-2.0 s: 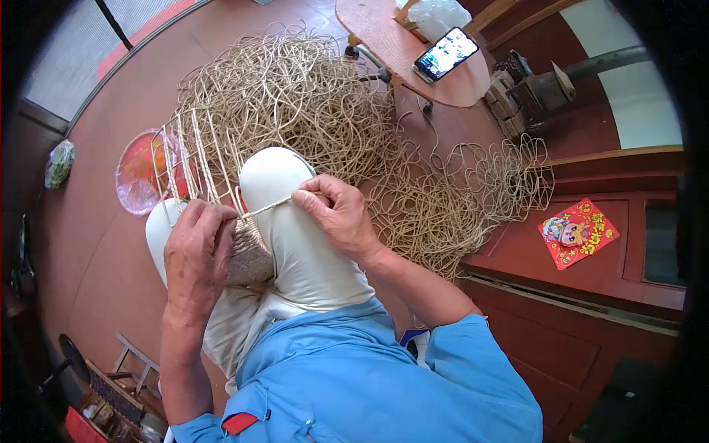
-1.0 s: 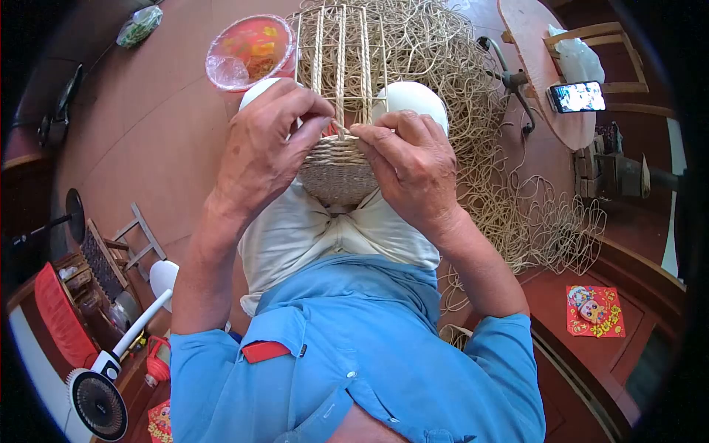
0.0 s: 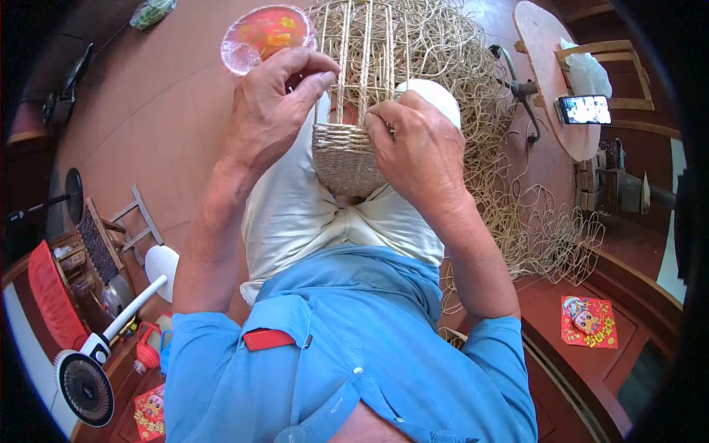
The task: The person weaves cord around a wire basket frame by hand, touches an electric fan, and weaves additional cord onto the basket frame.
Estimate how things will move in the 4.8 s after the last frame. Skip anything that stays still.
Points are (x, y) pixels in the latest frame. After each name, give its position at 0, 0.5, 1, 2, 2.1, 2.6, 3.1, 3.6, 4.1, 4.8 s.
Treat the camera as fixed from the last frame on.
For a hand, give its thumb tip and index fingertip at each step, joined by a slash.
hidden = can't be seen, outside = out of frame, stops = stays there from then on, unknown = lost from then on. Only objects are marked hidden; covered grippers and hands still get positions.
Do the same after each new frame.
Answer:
tan weaving cord strand: (368, 115) (360, 121) (362, 116) (346, 111) (343, 110) (344, 100) (342, 105) (340, 108) (341, 109) (335, 118)
left hand: (323, 78)/(329, 71) (326, 104)/(330, 95) (345, 115)/(344, 106) (337, 112)/(335, 104) (330, 109)/(331, 103) (335, 93)/(325, 93) (333, 96)/(333, 98) (336, 95)/(327, 100) (327, 107)/(327, 98) (312, 114)/(312, 106)
right hand: (373, 118)/(381, 123) (376, 119)/(380, 125) (375, 114)/(383, 116) (358, 111)/(358, 106) (355, 114)/(356, 109) (364, 117)/(365, 118) (353, 112)/(351, 114) (349, 110)/(353, 116) (352, 111)/(350, 114) (355, 119)/(352, 123)

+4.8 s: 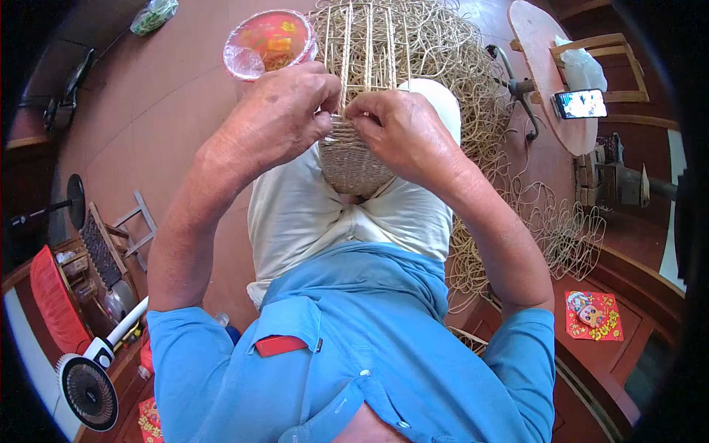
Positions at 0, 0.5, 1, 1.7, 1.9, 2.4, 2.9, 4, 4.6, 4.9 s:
tan weaving cord strand: (341, 116) (335, 113) (329, 111) (331, 116) (331, 117) (326, 116) (433, 128) (416, 127) stops
left hand: (319, 112)/(319, 105) (319, 111)/(318, 101) (318, 103)/(319, 100) (296, 118)/(304, 116) (298, 118)/(306, 116) (312, 128)/(317, 120) (348, 138)/(351, 110) (390, 148)/(396, 124) (313, 123)/(316, 100) (335, 133)/(335, 111)
right hand: (361, 116)/(357, 121) (347, 119)/(344, 109) (347, 128)/(337, 113) (335, 112)/(343, 113) (337, 109)/(345, 109) (343, 119)/(341, 114) (437, 147)/(441, 123) (427, 135)/(427, 127) stops

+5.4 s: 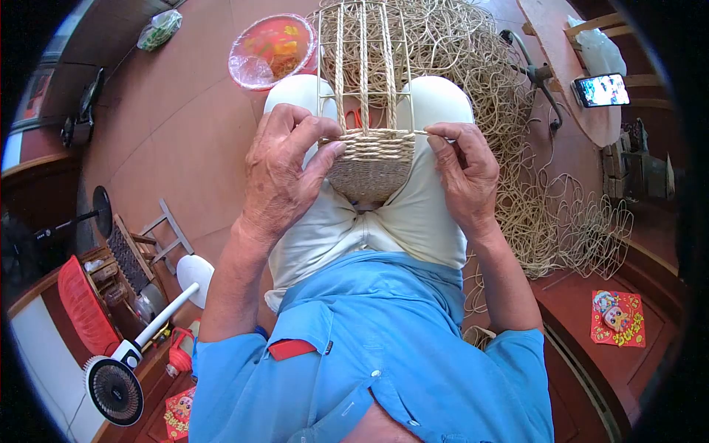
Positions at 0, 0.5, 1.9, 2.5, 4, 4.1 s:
partly woven wire basket frame: (366, 116) (370, 116) (389, 102) (391, 104) (370, 108) (369, 108)
tan weaving cord strand: (422, 133) (427, 134) (419, 74) (419, 79) (431, 119) (431, 119)
left hand: (336, 149)/(332, 134) (346, 138)/(343, 125) (401, 122)/(401, 117) (398, 122)/(402, 113) (405, 142)/(407, 129) (408, 144)/(408, 129)
right hand: (431, 140)/(431, 131) (441, 140)/(444, 130) (415, 112)/(395, 65) (411, 112)/(404, 61) (452, 132)/(447, 113) (453, 133)/(448, 113)

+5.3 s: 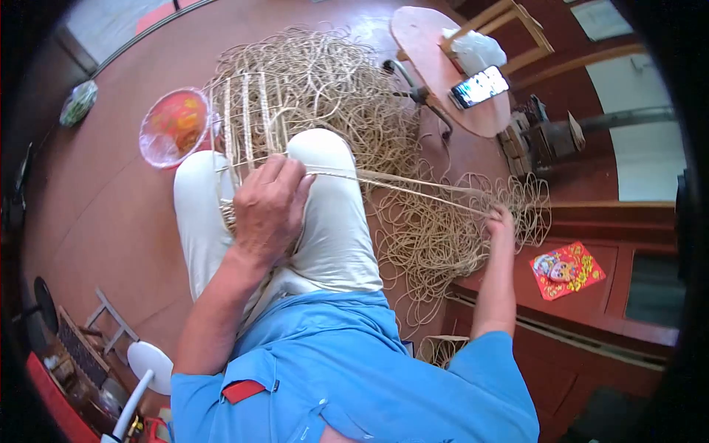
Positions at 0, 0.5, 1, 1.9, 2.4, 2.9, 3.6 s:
partly woven wire basket frame: (255, 172) (257, 170) (259, 173) (260, 175) (257, 177) (269, 177) (264, 177)
tan weaving cord strand: (399, 184) (339, 190) (321, 207) (331, 205) (369, 179) (343, 207) (373, 184)
left hand: (307, 177)/(295, 178) (253, 174)/(243, 176) (240, 183)/(239, 184) (241, 182)/(237, 186) (241, 215)/(235, 220) (252, 206)/(247, 213) (252, 205)/(246, 209)
right hand: (493, 201)/(499, 204) (434, 194)/(446, 171) (334, 200)/(323, 165) (371, 214)/(362, 185) (495, 193)/(491, 184) (415, 211)/(411, 196) (527, 253)/(523, 257)

